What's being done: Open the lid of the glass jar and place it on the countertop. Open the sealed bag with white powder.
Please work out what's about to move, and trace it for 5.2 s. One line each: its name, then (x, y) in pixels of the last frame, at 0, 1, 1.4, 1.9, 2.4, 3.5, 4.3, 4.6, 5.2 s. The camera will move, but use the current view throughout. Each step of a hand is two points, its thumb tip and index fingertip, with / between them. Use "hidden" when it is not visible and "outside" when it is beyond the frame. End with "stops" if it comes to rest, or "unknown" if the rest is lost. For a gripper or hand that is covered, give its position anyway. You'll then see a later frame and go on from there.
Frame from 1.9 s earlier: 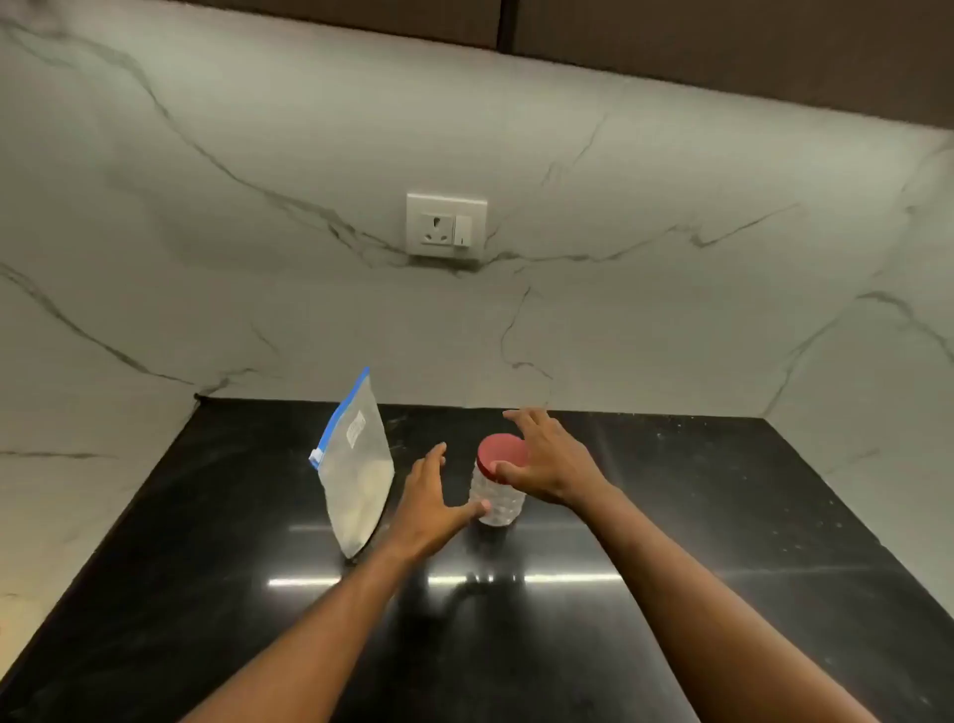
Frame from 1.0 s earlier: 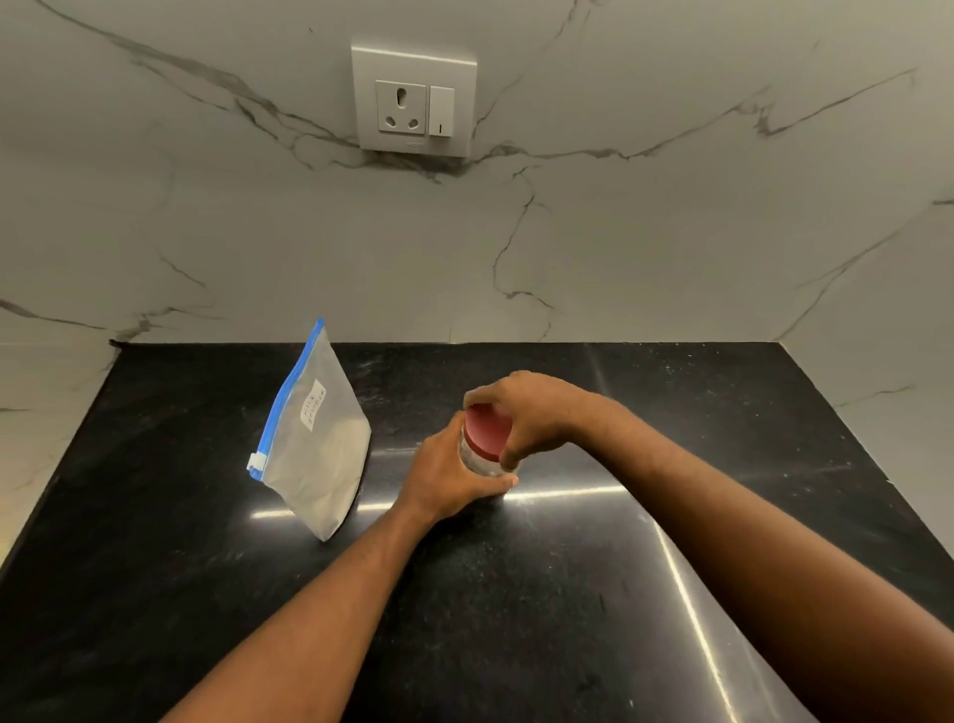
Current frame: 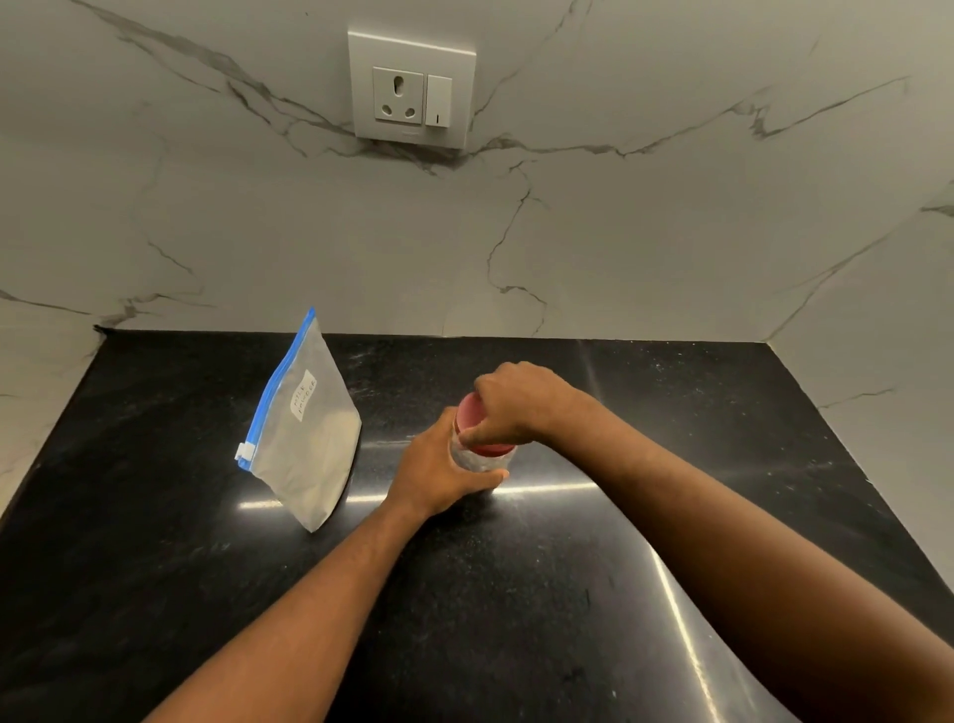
red jar lid: (483, 423) (558, 387) (567, 477) (562, 479) stops
clear bag with blue zipper: (304, 426) (304, 426) (304, 426) (304, 426) (307, 438) (317, 437) stops
left hand: (510, 474)/(476, 412) (510, 480)/(473, 418) (503, 492)/(448, 411) (442, 511)/(435, 484) (243, 506)/(216, 488) (229, 494)/(220, 484) (271, 396)/(282, 404) (275, 409)/(288, 409) (281, 419)/(291, 412)
right hand: (463, 439)/(478, 397) (529, 414)/(569, 373) (537, 496)/(592, 453) (500, 459)/(520, 420) (304, 431)/(249, 411) (325, 339)/(298, 331) (281, 386)/(292, 393) (291, 393)/(293, 398) (294, 401)/(291, 409)

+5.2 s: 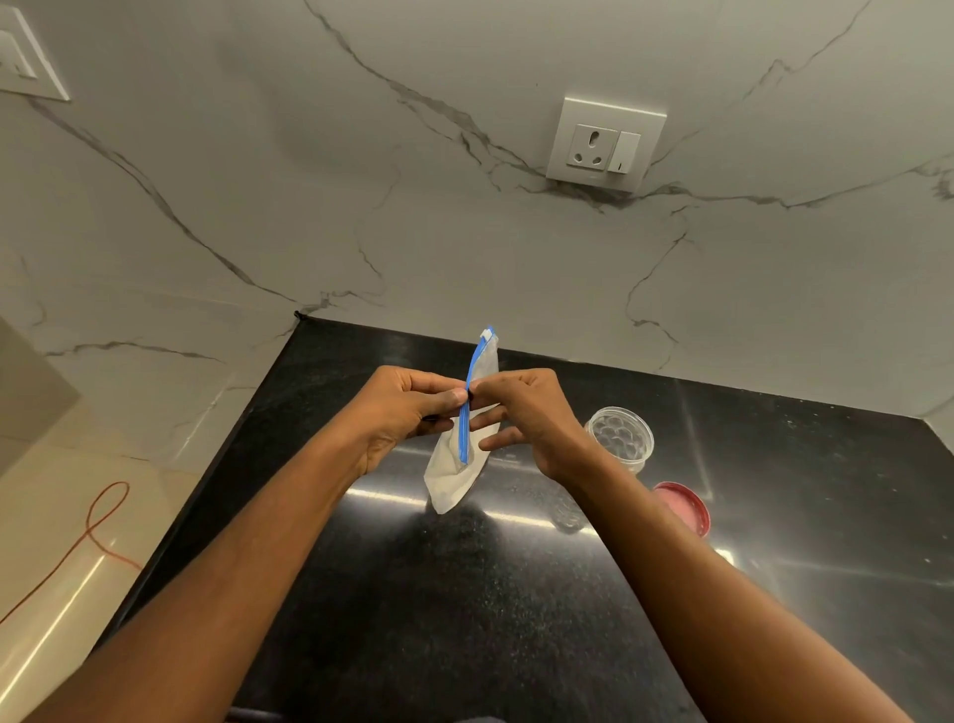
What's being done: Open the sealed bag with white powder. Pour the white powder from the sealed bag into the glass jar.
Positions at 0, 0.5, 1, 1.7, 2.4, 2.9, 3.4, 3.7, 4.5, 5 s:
clear bag with blue zipper: (464, 428) (462, 431) (462, 431) (487, 367) (716, 373) (748, 435) (746, 430) (729, 421) (716, 428) (724, 423)
left hand: (462, 396)/(469, 391) (463, 396)/(469, 394) (432, 358)/(452, 361) (535, 307)/(521, 326) (815, 284)/(801, 301) (727, 372)/(725, 382) (709, 372)/(696, 385) (712, 363)/(651, 346) (832, 389)/(830, 391) (818, 372)/(793, 350)
right hand: (473, 383)/(469, 389) (482, 385)/(475, 396) (512, 394)/(511, 409) (563, 388)/(554, 387) (815, 445)/(806, 439) (941, 454)/(951, 458) (939, 432)/outside (918, 419)/(943, 441) (830, 448)/(820, 449) (837, 431)/(829, 443)

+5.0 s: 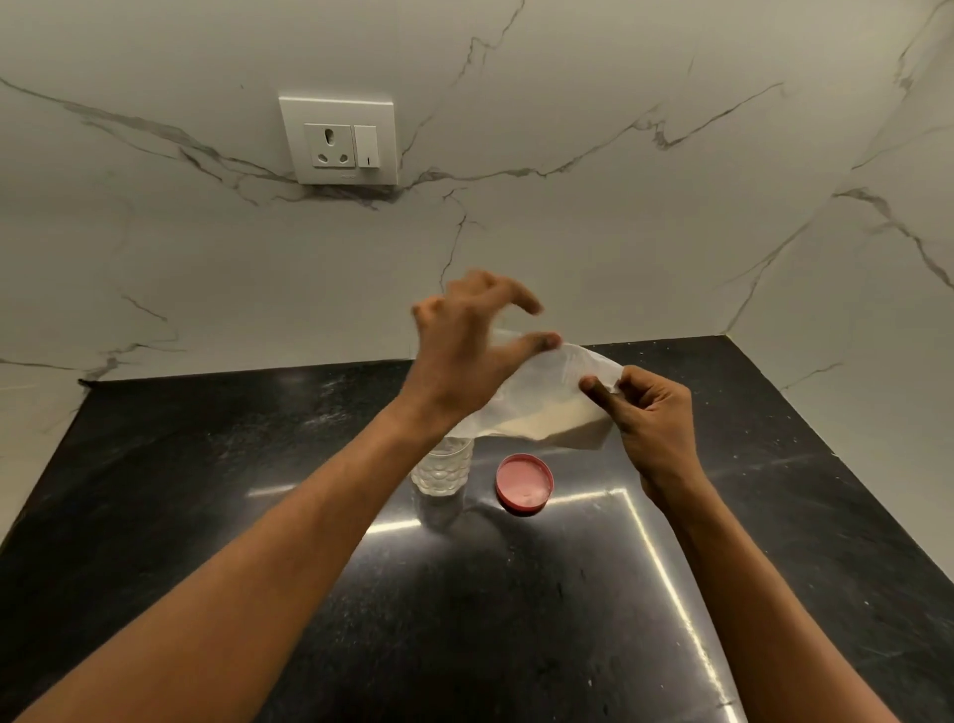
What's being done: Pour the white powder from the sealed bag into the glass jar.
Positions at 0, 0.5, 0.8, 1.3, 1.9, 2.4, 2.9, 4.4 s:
clear bag with blue zipper: (529, 391) (511, 387) (507, 383) (500, 385) (494, 379) stops
left hand: (553, 333)/(534, 316) (435, 383)/(435, 377) (428, 377)/(432, 373) (423, 385)/(426, 378) (422, 385)/(424, 376) (427, 392)/(428, 378) (425, 393)/(425, 380) (426, 408)/(431, 368)
right hand: (590, 381)/(591, 393) (590, 373)/(585, 371) (584, 363)/(578, 357) (568, 359)/(563, 355) (550, 353)/(555, 361) (551, 342)/(553, 359) (546, 345)/(558, 367) (543, 337)/(554, 348)

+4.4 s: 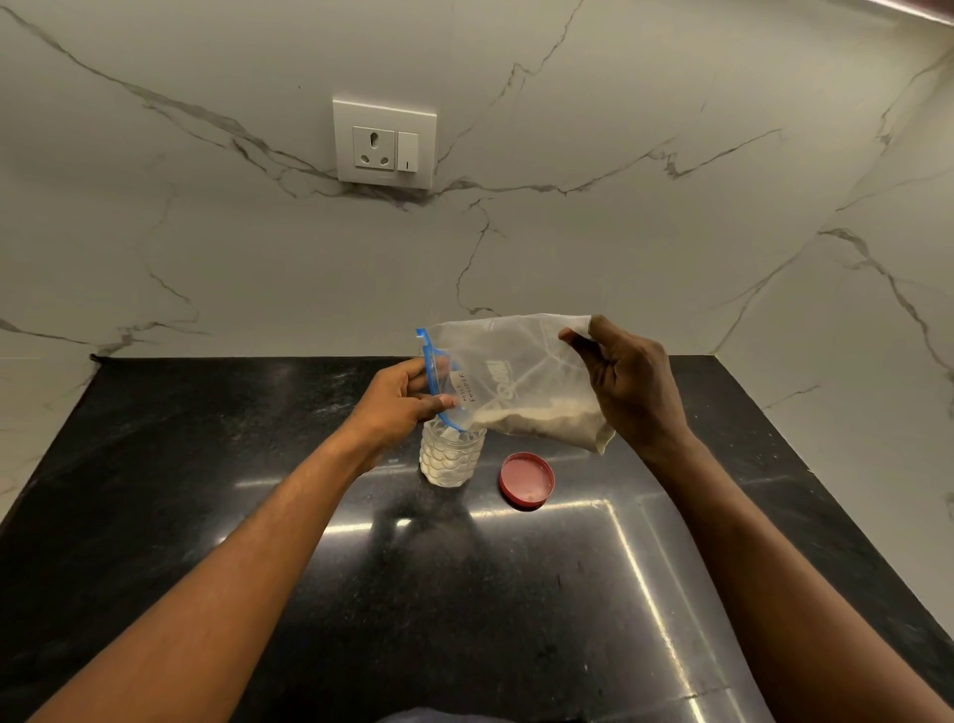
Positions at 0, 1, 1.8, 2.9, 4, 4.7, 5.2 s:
left hand: (448, 399)/(453, 362) (439, 392)/(441, 375) (439, 394)/(441, 375) (441, 396)/(443, 377) (434, 378)/(442, 362) stops
right hand: (570, 336)/(576, 348) (558, 334)/(570, 354) (554, 336)/(562, 350) (549, 325)/(565, 340) (541, 324)/(564, 353) stops

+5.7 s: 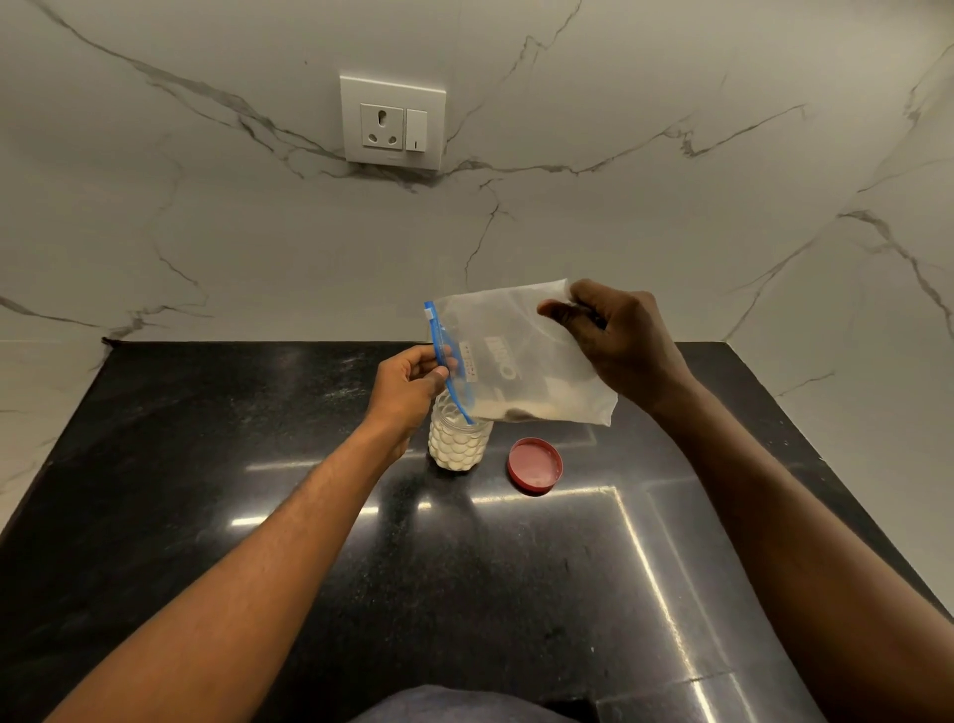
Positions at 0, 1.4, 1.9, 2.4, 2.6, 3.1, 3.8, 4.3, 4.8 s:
clear bag with blue zipper: (519, 353) (505, 348) (502, 352) (501, 353) (501, 357) (501, 347) (493, 358) (492, 369) (493, 358)
left hand: (445, 366)/(451, 349) (437, 376)/(441, 359) (438, 377)/(441, 360) (437, 380)/(441, 361) (434, 380)/(438, 362) (431, 380)/(436, 360) (428, 386)/(430, 367) stops
right hand: (550, 303)/(574, 326) (567, 338)/(577, 361) (557, 345)/(558, 351) (556, 332)/(564, 337) (556, 341)/(556, 335) (561, 326)/(564, 333) (542, 370)/(550, 359) (542, 355)/(555, 360) (514, 388)/(533, 309)

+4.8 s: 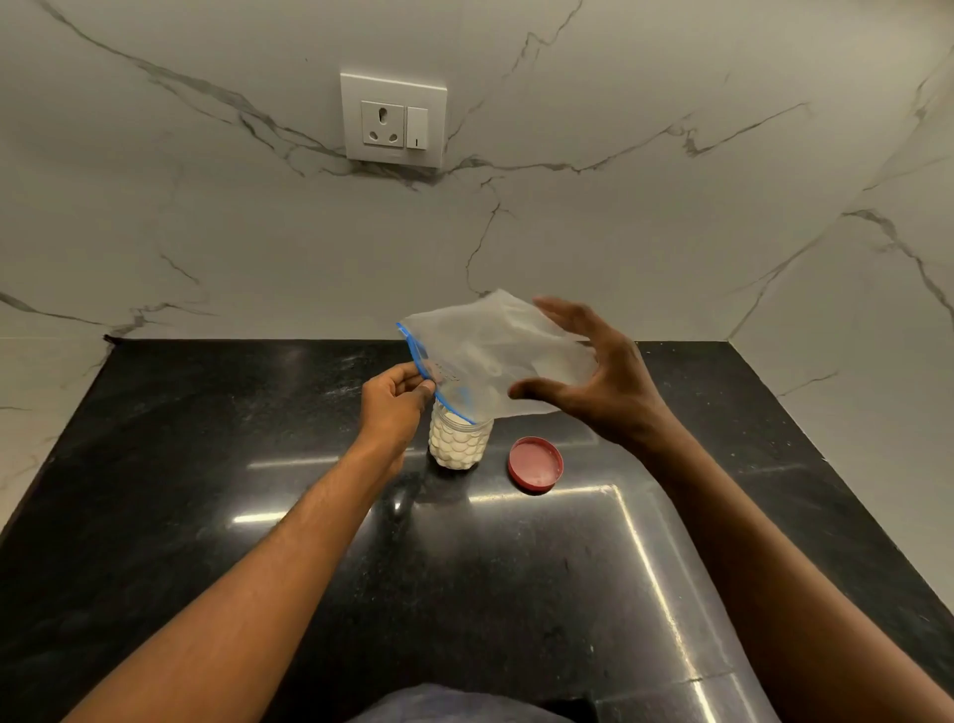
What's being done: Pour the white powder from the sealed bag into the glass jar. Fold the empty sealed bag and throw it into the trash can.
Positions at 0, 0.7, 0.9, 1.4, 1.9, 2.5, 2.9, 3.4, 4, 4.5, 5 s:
clear bag with blue zipper: (493, 356) (496, 362) (506, 359) (496, 358) (495, 353) (517, 324) (538, 355) (468, 412) (444, 441) (472, 434) (482, 425)
left hand: (427, 385)/(429, 365) (437, 382)/(439, 362) (435, 381)/(436, 362) (431, 389)/(433, 372) (429, 390)/(435, 373) (444, 346)/(441, 339) (453, 362)/(458, 355) (407, 346)/(419, 338) (490, 364)/(489, 345) (467, 355)/(468, 350) (409, 340)/(418, 340)
right hand: (513, 387)/(533, 308) (550, 326)/(545, 324) (562, 306)/(548, 310) (552, 358)/(558, 361) (547, 353)/(555, 356) (583, 339)/(586, 335) (566, 413)/(565, 406) (545, 358)/(558, 330) (488, 365)/(483, 361) (525, 349)/(516, 351) (549, 345)/(539, 342)

